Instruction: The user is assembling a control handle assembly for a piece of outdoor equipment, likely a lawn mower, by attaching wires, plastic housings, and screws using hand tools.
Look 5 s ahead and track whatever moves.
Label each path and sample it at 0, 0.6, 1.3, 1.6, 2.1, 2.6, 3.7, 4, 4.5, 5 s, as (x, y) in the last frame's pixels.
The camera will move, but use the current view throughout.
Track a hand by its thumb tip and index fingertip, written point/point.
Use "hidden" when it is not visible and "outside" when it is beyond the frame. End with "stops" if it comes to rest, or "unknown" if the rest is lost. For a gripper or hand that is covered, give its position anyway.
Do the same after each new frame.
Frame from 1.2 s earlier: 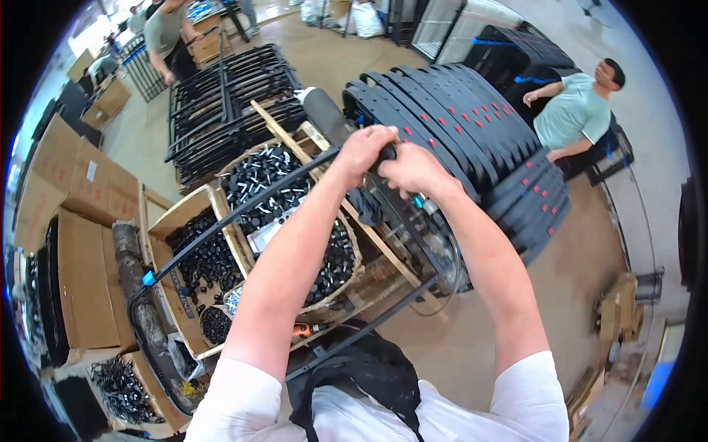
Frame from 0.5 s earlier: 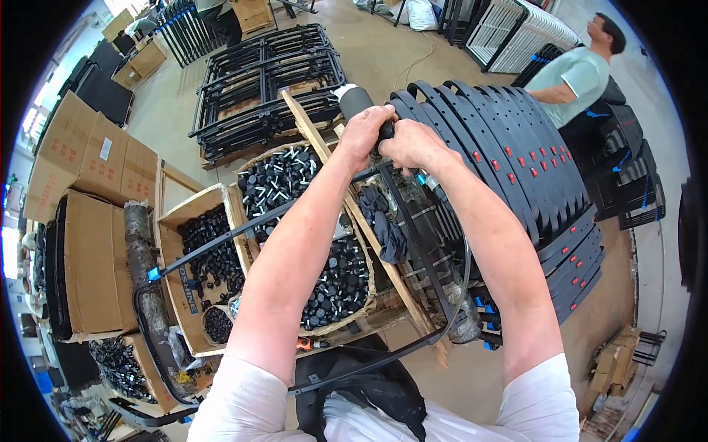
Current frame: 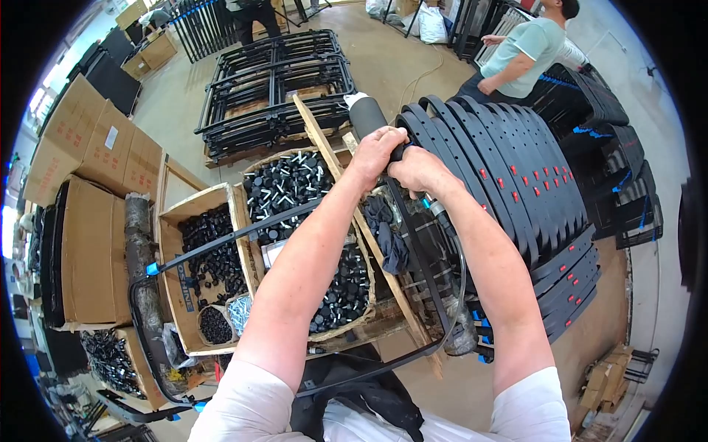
black pneumatic screwdriver with air hose: (403, 164) (406, 163) (235, 215) (227, 218) (233, 223) (232, 217) (306, 414) (298, 423) (303, 419) (309, 419)
left hand: (402, 132)/(407, 141) (404, 130)/(409, 139) (218, 181)/(229, 189) (212, 187)/(222, 195) (218, 195)/(228, 199) (216, 191)/(228, 194) (294, 399)/(305, 395) (284, 410)/(291, 405) (290, 411)/(296, 405) (297, 412)/(304, 405)
right hand: (396, 172)/(405, 183) (398, 173)/(402, 178) (229, 222)/(246, 230) (223, 225)/(238, 233) (222, 233)/(241, 231) (231, 230)/(243, 231) (301, 421)/(324, 416) (297, 430)/(316, 426) (299, 426)/(313, 410) (308, 427)/(317, 411)

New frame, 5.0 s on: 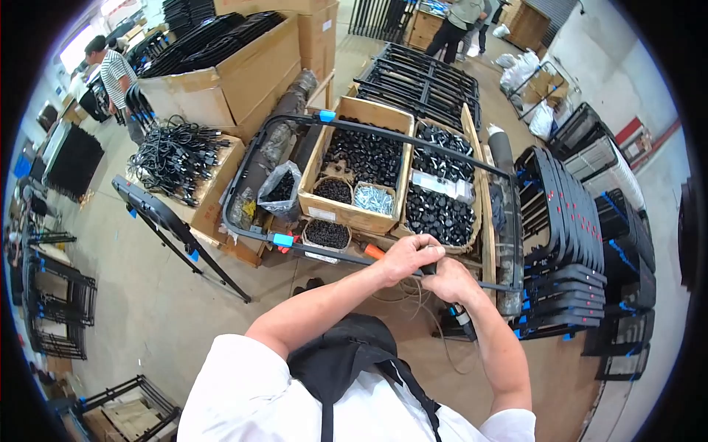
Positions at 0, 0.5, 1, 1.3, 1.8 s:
black pneumatic screwdriver with air hose: (431, 275) (399, 201) (320, 183) (317, 174) (319, 175)
left hand: (441, 252)/(442, 254) (390, 178)/(386, 177) (317, 162)/(313, 175) (315, 154)/(310, 166) (316, 152)/(309, 164)
right hand: (427, 283)/(432, 278) (389, 218)/(399, 191) (319, 194)/(325, 167) (316, 182)/(323, 158) (318, 184)/(326, 160)

